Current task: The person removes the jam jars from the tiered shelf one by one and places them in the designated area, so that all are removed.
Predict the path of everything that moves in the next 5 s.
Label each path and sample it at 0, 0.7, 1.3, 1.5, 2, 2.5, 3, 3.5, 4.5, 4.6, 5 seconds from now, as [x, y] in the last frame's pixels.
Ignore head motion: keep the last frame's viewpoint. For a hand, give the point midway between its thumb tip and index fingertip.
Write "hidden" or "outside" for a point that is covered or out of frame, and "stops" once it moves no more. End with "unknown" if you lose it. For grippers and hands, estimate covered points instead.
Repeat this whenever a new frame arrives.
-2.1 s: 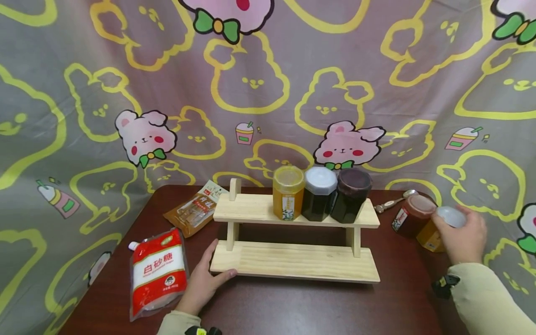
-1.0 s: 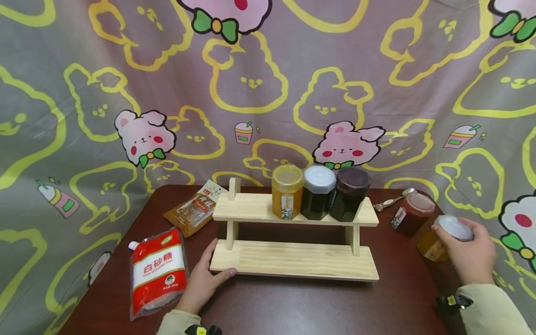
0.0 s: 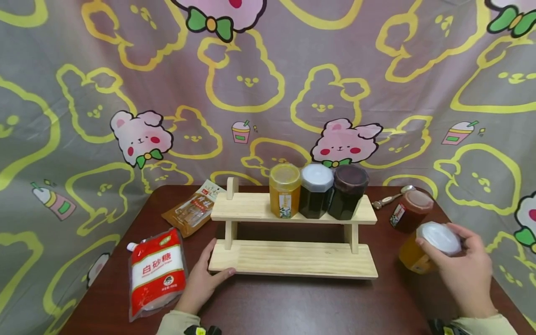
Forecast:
yellow jam jar with white lid: [428, 248] [406, 250] [382, 256] [375, 256] [360, 254] [344, 252] [329, 251] [317, 249] [309, 247] stops
right hand: [436, 234] [410, 235] [382, 241] [376, 239] [359, 239] [341, 238] [326, 238] [312, 236] [304, 232] stops

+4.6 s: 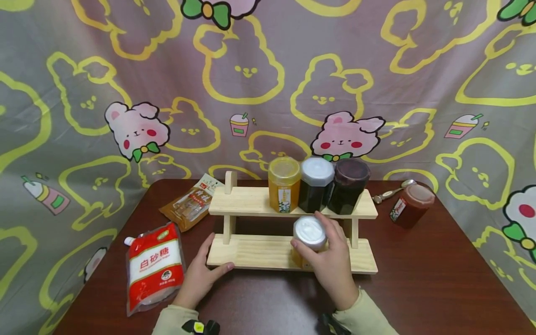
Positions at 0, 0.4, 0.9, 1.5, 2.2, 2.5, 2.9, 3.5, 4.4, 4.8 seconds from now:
red jam jar: [412, 206] [412, 206] [412, 206] [412, 206] [412, 206] [412, 206] [412, 206] [412, 204] [411, 217] [415, 227]
right hand: [303, 228] [303, 229] [305, 231] [340, 232] [393, 209] [410, 208] [419, 216] [408, 210] [408, 218] [409, 226]

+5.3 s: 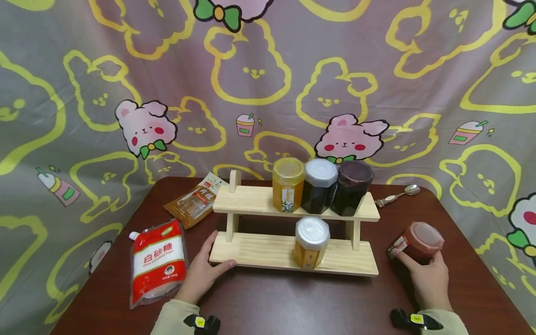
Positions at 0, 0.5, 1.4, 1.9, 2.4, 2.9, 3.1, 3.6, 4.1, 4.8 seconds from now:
red jam jar: [415, 244] [413, 254] [409, 256] [407, 255] [400, 253] [388, 252] [382, 250] [376, 250] [364, 250] [351, 246]
right hand: [410, 243] [406, 254] [398, 257] [398, 255] [390, 257] [378, 256] [372, 255] [366, 256] [354, 255] [342, 254]

